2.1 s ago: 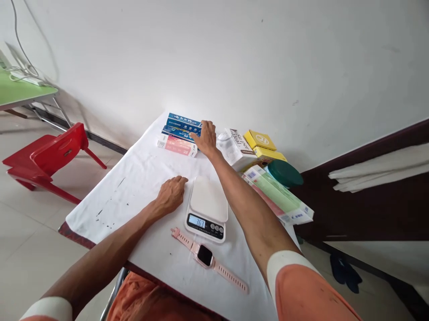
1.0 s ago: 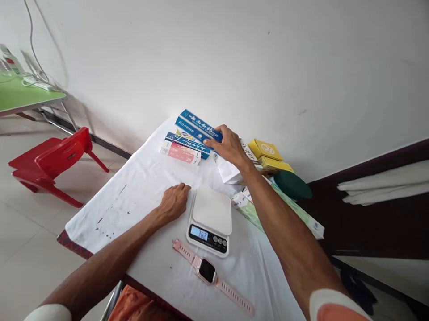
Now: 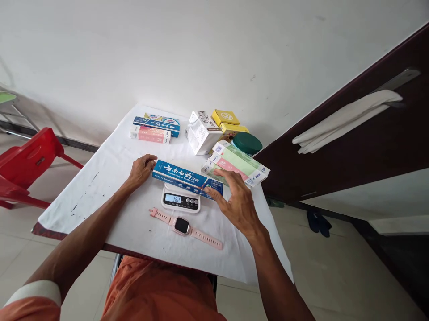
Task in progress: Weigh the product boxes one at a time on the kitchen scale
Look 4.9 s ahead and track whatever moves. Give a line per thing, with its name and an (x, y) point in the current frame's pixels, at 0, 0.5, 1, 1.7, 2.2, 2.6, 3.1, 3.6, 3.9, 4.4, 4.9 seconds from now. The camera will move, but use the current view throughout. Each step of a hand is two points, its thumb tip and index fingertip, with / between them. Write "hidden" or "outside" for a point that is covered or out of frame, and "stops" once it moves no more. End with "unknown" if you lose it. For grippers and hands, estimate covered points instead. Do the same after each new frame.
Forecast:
blue toothpaste box: (188, 179) (181, 176) (232, 191) (238, 194) (244, 195) stops
pink toothpaste box: (150, 135) (150, 135) (150, 135) (150, 135) (150, 135) (152, 132) (151, 142) (184, 172) (192, 173) (185, 172) (244, 184)
left hand: (153, 162)/(157, 160) (153, 162)/(157, 159) (154, 164)/(158, 160) (155, 163)/(157, 159) (156, 146)/(150, 135) (162, 141)/(159, 129) (155, 147)/(153, 136) (178, 180)/(188, 167) (189, 175)/(198, 145) (181, 179)/(186, 166) (237, 188)/(245, 175)
right hand: (207, 187)/(210, 170) (186, 186)/(187, 168) (234, 204)/(241, 188) (236, 197)/(236, 190) (221, 196)/(223, 203) (221, 196)/(224, 207) (220, 196)/(220, 205) (217, 194)/(217, 203) (217, 195)/(217, 204) (215, 195)/(216, 203) (210, 197)/(210, 201)

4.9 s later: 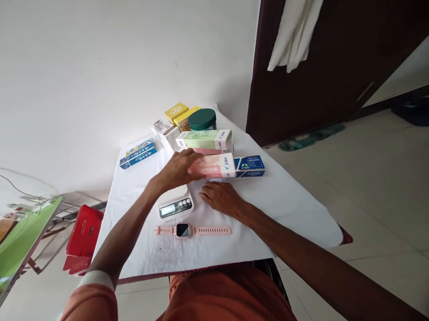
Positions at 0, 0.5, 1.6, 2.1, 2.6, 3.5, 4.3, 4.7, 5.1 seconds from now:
blue toothpaste box: (138, 156) (138, 156) (138, 167) (164, 190) (162, 188) (203, 163) (209, 158) stops
white and blue soap box: (146, 144) (146, 144) (146, 144) (146, 144) (146, 144) (146, 144) (146, 144) (150, 144) (144, 155)
left hand: (203, 174)/(205, 158) (186, 161)/(184, 149) (137, 172)/(136, 162) (159, 198)/(164, 182) (153, 187)/(148, 161) (192, 172)/(194, 155) (148, 152)/(142, 144) (155, 148)/(150, 143) (148, 161)/(143, 155)
right hand: (200, 192)/(206, 195) (201, 192)/(209, 198) (201, 190)/(211, 198) (201, 190)/(211, 198) (202, 190)/(210, 197) (201, 190)/(208, 195) (203, 189)/(209, 196) (205, 185)/(207, 193) (202, 187)/(209, 194)

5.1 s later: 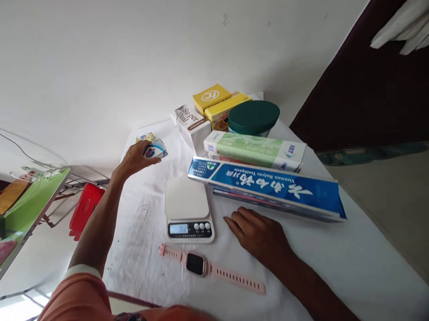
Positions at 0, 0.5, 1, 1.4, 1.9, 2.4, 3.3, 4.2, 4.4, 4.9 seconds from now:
white and blue soap box: (155, 151) (179, 205) (177, 210) (176, 207) (215, 196) (257, 159) (253, 160) stops
yellow and white soap box: (144, 139) (144, 139) (144, 139) (144, 139) (144, 139) (144, 139) (144, 139) (148, 173) (168, 199) (174, 200)
left hand: (160, 160)/(154, 150) (183, 217)/(181, 196) (169, 208)/(163, 177) (177, 218)/(176, 199) (213, 209)/(208, 176) (254, 172)/(249, 145) (150, 149)/(139, 140) (157, 182)/(148, 165) (177, 210)/(170, 184) (181, 211)/(167, 178)

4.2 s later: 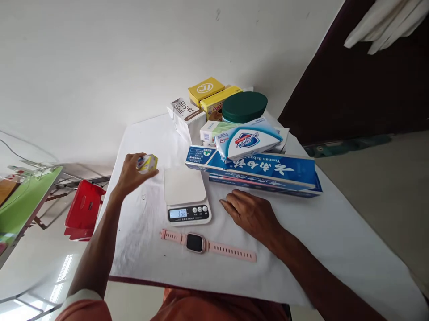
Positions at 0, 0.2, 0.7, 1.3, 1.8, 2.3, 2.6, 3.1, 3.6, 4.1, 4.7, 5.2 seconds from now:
white and blue soap box: (248, 140) (248, 140) (248, 140) (248, 140) (248, 140) (248, 140) (248, 140) (248, 140) (245, 142) (164, 206) (182, 192) (181, 192)
yellow and white soap box: (147, 163) (168, 185) (174, 186) (175, 183) (148, 146) (196, 94) (196, 95) (195, 100) stops
left hand: (156, 171)/(147, 156) (177, 195)/(169, 172) (181, 195)/(166, 165) (175, 195)/(176, 175) (152, 157)/(145, 140) (199, 106)/(191, 95) (198, 114)/(191, 93) (224, 161)/(213, 130) (254, 155)/(241, 129) (170, 221)/(161, 194) (183, 201)/(179, 183) (172, 201)/(165, 177)

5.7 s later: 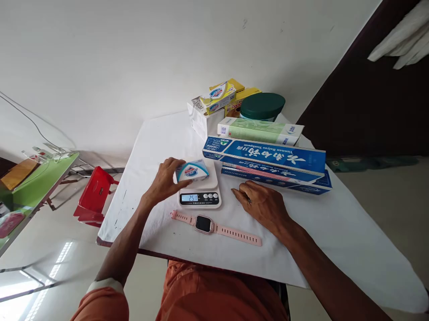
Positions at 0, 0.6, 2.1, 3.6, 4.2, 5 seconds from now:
white and blue soap box: (192, 172) (160, 132) (165, 123) stops
yellow and white soap box: (217, 97) (217, 97) (201, 90) (196, 171) (161, 144) (161, 128)
left hand: (189, 179)/(186, 163) (161, 139)/(157, 132) (207, 106)/(195, 92) (195, 181)/(190, 157) (163, 150)/(157, 142) (166, 135)/(158, 122)

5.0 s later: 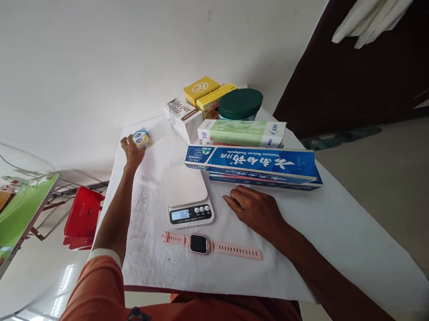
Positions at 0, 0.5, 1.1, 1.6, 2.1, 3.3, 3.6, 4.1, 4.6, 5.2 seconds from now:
pink toothpaste box: (269, 184) (269, 184) (269, 184) (269, 184) (269, 184) (269, 184) (269, 184) (269, 184) (280, 177) (180, 197)
blue toothpaste box: (249, 163) (249, 162) (175, 191) (178, 192) (178, 192) (138, 154) stops
left hand: (146, 147)/(135, 134) (241, 174)/(237, 149) (166, 199)/(166, 182) (168, 197)/(167, 165) (164, 197)/(152, 152) (137, 158)/(136, 148) (136, 156)/(139, 148) (236, 172)/(229, 151) (239, 185)/(231, 159) (170, 202)/(165, 186)

